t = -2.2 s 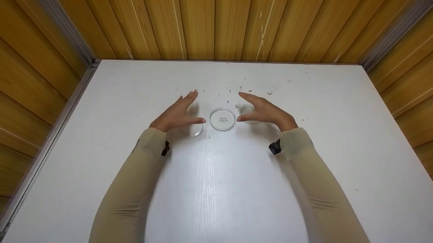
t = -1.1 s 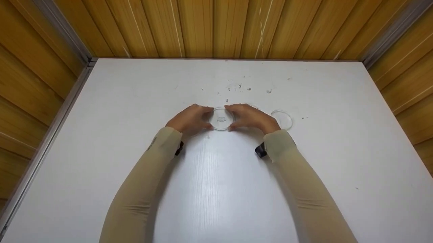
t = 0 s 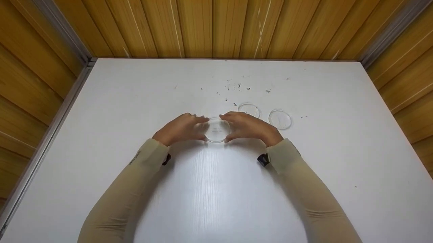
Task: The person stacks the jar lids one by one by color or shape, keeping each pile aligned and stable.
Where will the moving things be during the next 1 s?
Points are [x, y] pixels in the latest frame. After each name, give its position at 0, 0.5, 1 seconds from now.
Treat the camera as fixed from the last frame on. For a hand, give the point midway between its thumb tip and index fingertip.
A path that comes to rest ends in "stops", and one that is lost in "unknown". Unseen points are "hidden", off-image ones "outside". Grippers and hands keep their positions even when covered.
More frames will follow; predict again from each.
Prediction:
clear round lid with printed text: [216, 130] [215, 140] [215, 144]
left hand: [211, 133] [210, 144] [210, 148]
right hand: [226, 132] [225, 142] [224, 146]

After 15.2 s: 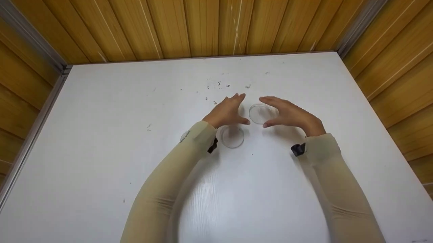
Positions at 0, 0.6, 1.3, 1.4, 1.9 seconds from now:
left hand: [251, 111] [258, 115] [257, 117] [257, 116] [252, 117]

